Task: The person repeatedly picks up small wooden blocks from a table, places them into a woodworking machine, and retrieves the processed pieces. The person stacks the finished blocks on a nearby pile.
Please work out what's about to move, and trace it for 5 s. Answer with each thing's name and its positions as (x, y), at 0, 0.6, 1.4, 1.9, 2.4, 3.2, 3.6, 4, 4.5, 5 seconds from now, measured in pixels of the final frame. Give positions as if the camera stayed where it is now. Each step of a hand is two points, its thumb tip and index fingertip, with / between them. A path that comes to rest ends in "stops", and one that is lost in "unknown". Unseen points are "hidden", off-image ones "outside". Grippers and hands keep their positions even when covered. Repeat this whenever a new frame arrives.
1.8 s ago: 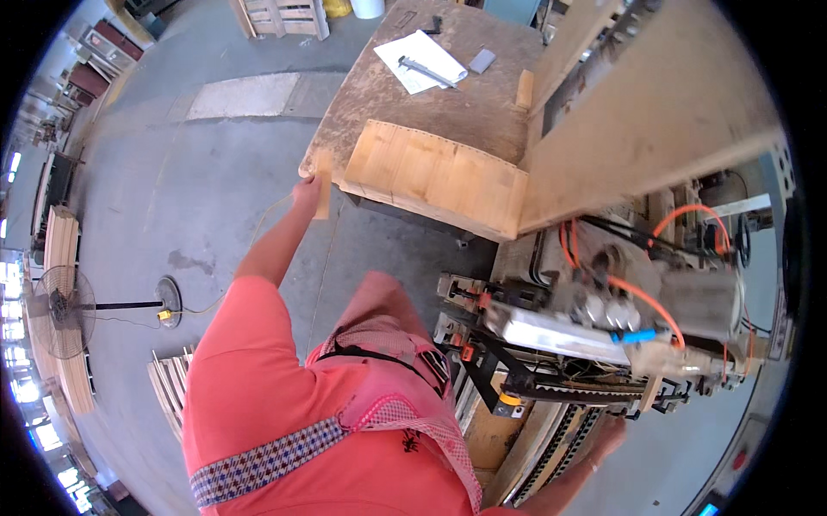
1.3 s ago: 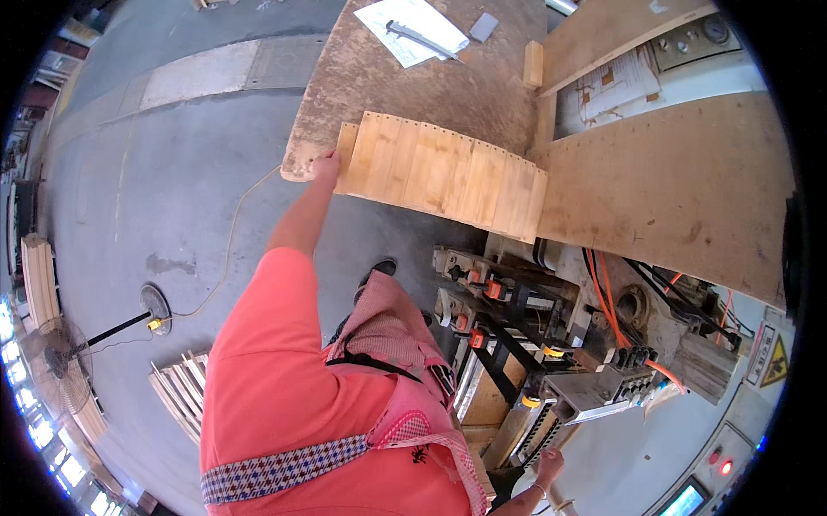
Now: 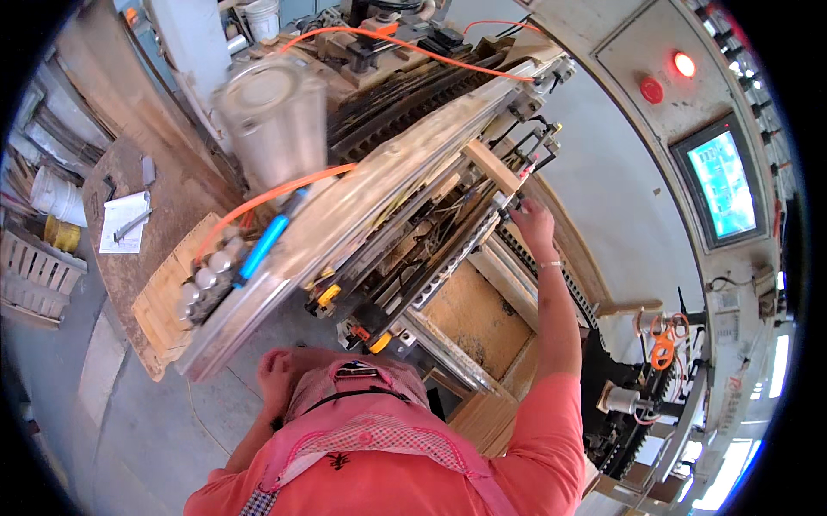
small wooden block: (491, 166) (479, 161) (476, 160) (474, 160) (471, 159) (470, 158) (489, 167) stops
left hand: (284, 360)/(284, 353) (400, 313)/(405, 300) (400, 315)/(403, 299) (399, 317)/(401, 298) (401, 319)/(401, 299) (399, 317)/(400, 292) (403, 311)/(415, 289) (397, 297)/(414, 280) (393, 285)/(409, 268) (392, 284)/(408, 268)
right hand: (514, 212)/(523, 204) (483, 180)/(490, 174) (475, 179)/(487, 173) (474, 178)/(487, 172) (474, 179)/(485, 173) (471, 176)/(482, 167) (476, 296)/(488, 290) (440, 453)/(445, 455) (442, 501)/(453, 503) (442, 499)/(452, 503)

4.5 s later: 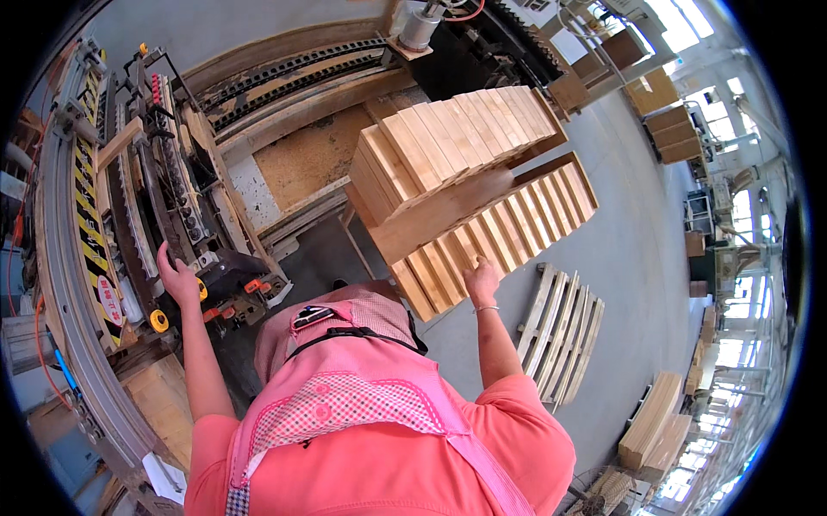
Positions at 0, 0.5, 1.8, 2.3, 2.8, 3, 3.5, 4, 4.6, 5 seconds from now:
small wooden block: (119, 142) (119, 142) (119, 142) (117, 144) (150, 212) (161, 235) stops
small wooden block: hidden (466, 249) (124, 140) (124, 135) (135, 176) (127, 140) (125, 154) stops
left hand: (178, 260)/(165, 242) (178, 261)/(166, 243) (192, 270)/(177, 255) (177, 251)/(159, 245) (165, 208)/(156, 210) (175, 232)/(167, 230) stops
right hand: (469, 271)/(479, 259) (469, 269)/(479, 260) (139, 135)/(139, 126) (144, 130)/(143, 120) (159, 162)/(154, 155) (147, 133)/(144, 122) (139, 150)/(139, 136) (135, 148)/(139, 134) stops

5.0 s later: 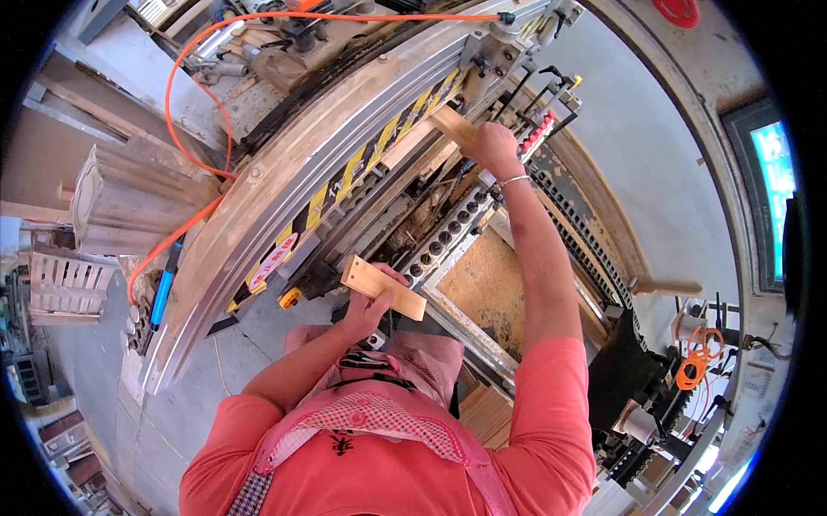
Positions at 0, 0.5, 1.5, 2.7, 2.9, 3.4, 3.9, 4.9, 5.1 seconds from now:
small wooden block: (384, 288) (384, 288) (384, 288) (186, 363) (183, 341) (193, 320) (193, 318) hidden hidden
small wooden block: (459, 129) (457, 128) (463, 128) (511, 146) hidden hidden hidden (463, 130) (467, 127)
left hand: (390, 292)/(397, 280) (393, 292)/(397, 281) (402, 293)/(401, 274) (180, 364)/(180, 360) (176, 341)/(180, 341) (186, 318)/(189, 317) (186, 316)/(193, 308) (374, 326)/(370, 298) (372, 324)/(369, 297)
right hand: (466, 149)/(482, 144) (462, 145)/(478, 141) (464, 143)/(482, 139) (506, 196)/(526, 188) (492, 250)/(507, 245) (504, 329)/(509, 325) (473, 352)/(489, 350) (472, 156)/(488, 142) (480, 154)/(492, 144)

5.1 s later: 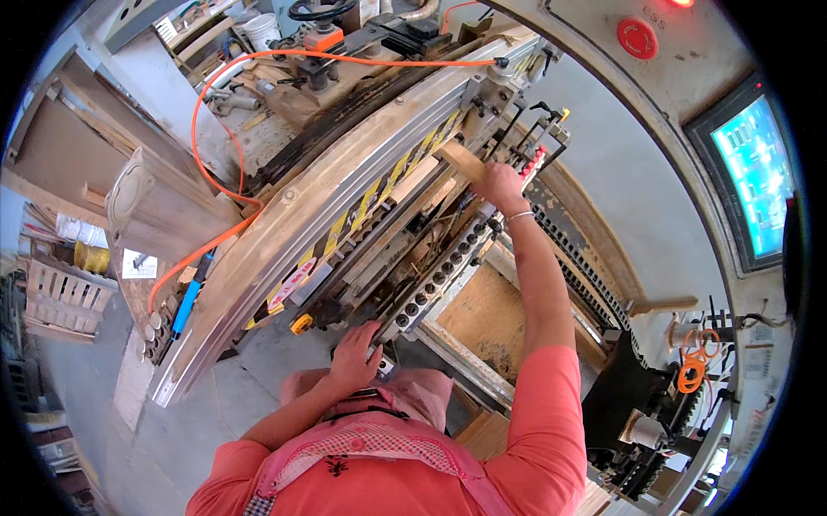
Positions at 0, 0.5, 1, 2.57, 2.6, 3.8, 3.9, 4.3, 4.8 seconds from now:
small wooden block: hidden hidden hidden hidden hidden (466, 515) (466, 515) (467, 515) outside
left hand: (380, 349)/(376, 324) (378, 350)/(375, 325) (378, 351)/(375, 325) (374, 349)/(371, 324) (373, 349)/(371, 323) (370, 306)/(379, 283) (369, 305)/(378, 281) (371, 304)/(379, 280) (374, 317)/(383, 295)
right hand: (477, 188)/(488, 179) (476, 184)/(487, 176) (468, 182)/(486, 173) (465, 180)/(483, 172) (466, 181)/(483, 172) outside outside outside outside

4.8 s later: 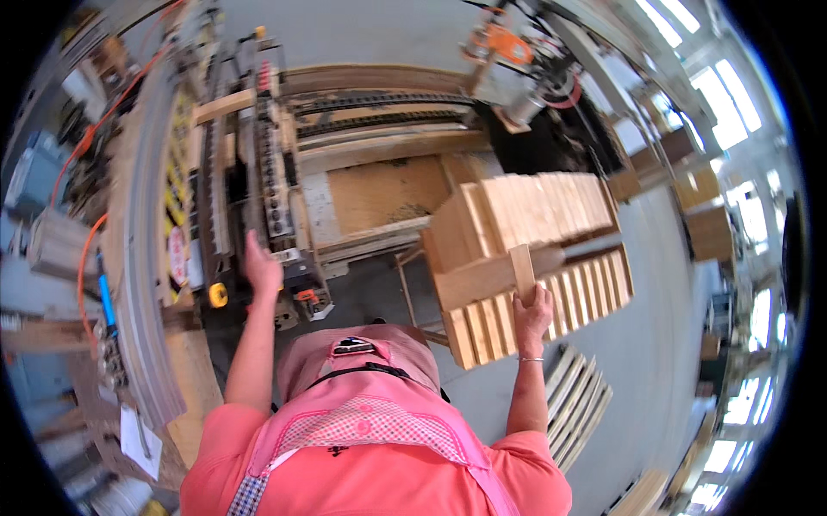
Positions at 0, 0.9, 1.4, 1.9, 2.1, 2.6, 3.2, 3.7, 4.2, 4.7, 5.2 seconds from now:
small wooden block: (224, 106) (224, 106) (226, 109) (247, 212) (250, 231) (251, 233) (250, 232) (250, 233) (243, 232) (239, 270) (241, 413)
small wooden block: (523, 275) (219, 110) (229, 103) (230, 135) (222, 111) (218, 112) (214, 112) (209, 112) (209, 111) (207, 114) (215, 111)
left hand: (264, 250)/(251, 230) (275, 263)/(261, 246) (263, 228)/(239, 218) (267, 209)/(255, 207) (266, 231)/(257, 225) (267, 234)/(257, 226) (266, 235)/(255, 227) (266, 235)/(255, 228) (257, 233)/(249, 226) (249, 268)/(249, 268) (248, 413)/(243, 418)
right hand: (518, 296)/(535, 283) (238, 112)/(241, 104) (257, 110)/(257, 97) (264, 137)/(258, 126) (249, 116)/(249, 103) (235, 122)/(241, 108) (229, 123)/(237, 112) (223, 125)/(231, 112) (223, 125)/(232, 110) (222, 121)/(231, 107) (230, 113)/(232, 96)

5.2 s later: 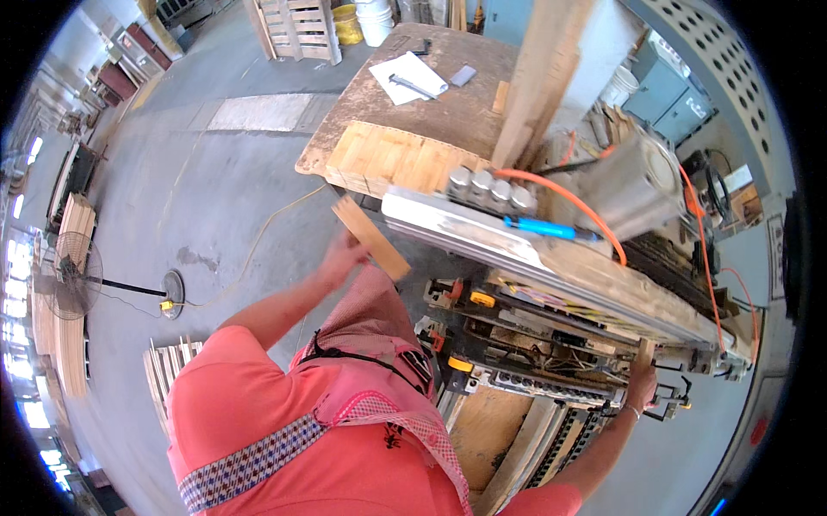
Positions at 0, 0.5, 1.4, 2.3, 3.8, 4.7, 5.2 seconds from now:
small wooden block: (371, 239) (327, 162) (347, 169) hidden hidden hidden hidden
small wooden block: (643, 357) (638, 374) (638, 374) (638, 374) (639, 353) stops
left hand: (368, 244)/(367, 232) (321, 161)/(320, 160) (340, 169)/(342, 166) (434, 308)/(441, 306) (477, 363)/(498, 352) stops
right hand: (634, 362)/(647, 368) (570, 430)/(578, 436) (494, 451)/(504, 460) (595, 421)/(600, 425) (619, 366)/(629, 371) stops

